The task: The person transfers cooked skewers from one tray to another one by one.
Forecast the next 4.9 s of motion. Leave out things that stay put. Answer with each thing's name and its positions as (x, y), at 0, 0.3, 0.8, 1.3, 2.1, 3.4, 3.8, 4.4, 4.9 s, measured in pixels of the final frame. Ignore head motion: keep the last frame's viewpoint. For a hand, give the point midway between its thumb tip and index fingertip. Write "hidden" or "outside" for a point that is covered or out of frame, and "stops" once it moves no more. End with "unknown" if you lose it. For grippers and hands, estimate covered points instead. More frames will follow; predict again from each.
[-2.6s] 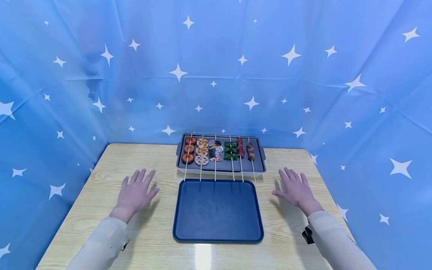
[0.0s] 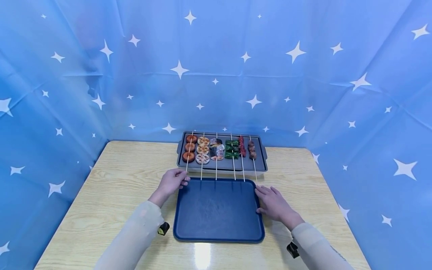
skewer of round orange-brown mushroom caps: (190, 148) (190, 148) (190, 148) (190, 148) (190, 141) (183, 158) (177, 167) (177, 182) (185, 191)
left hand: (192, 172) (193, 171) (193, 171) (192, 171) (192, 169) (182, 191) (178, 204) (175, 221) (179, 231)

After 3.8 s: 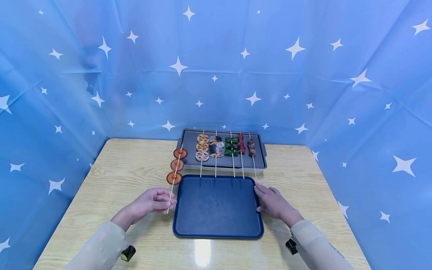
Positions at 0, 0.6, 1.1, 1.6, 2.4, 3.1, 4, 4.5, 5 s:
skewer of round orange-brown mushroom caps: (177, 165) (177, 179) (184, 187) (184, 191) (186, 189) (187, 189) (187, 193) stops
left hand: (177, 201) (174, 218) (178, 228) (181, 229) (187, 225) (186, 224) (194, 180) (201, 175) (206, 172)

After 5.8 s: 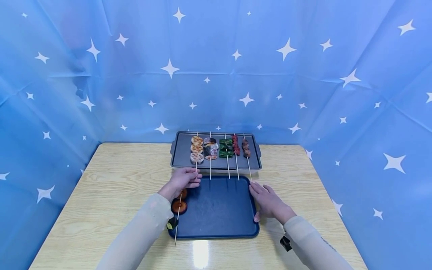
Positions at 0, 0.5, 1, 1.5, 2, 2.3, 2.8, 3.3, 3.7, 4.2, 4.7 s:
lotus root slice skewer: (197, 149) (198, 144) (197, 144) (193, 145) (188, 156) (187, 166) (189, 179) (191, 194) (194, 198) (193, 196) (197, 196)
left hand: (204, 172) (204, 171) (204, 171) (200, 175) (192, 188) (188, 197) (184, 212) (180, 228) (185, 231) (192, 230) (202, 229)

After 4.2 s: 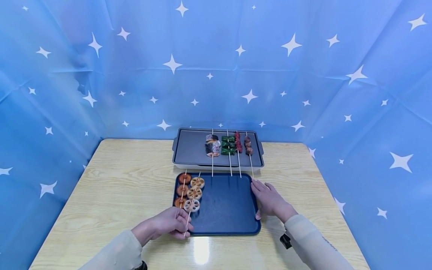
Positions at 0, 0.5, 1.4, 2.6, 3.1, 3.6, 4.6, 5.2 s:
left hand: (194, 227) (203, 227) (202, 227) (208, 177) (215, 172) (220, 171) stops

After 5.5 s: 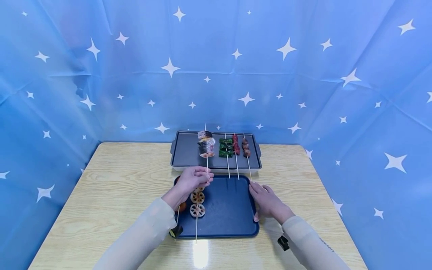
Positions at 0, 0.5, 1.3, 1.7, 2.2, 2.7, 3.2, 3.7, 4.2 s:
silver-black fish piece skewer: (207, 144) (204, 148) (209, 173) (211, 182) (212, 191) (213, 197) stops
left hand: (215, 173) (212, 178) (213, 208) (214, 218) (214, 229) (216, 237) (220, 231) (222, 231) (218, 227)

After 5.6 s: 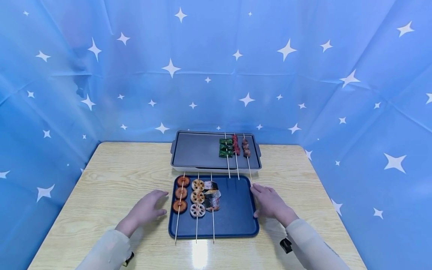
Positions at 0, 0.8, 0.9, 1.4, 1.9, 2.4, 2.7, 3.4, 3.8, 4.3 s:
green pepper skewer: (226, 148) (226, 148) (226, 148) (226, 148) (225, 149) (223, 148) (223, 149) (219, 149) (216, 160) (218, 175)
left hand: (172, 201) (177, 208) stops
right hand: (259, 201) (243, 179) (240, 176) (234, 172) (232, 172) (229, 172) (229, 173) (230, 180) (229, 192) (234, 210)

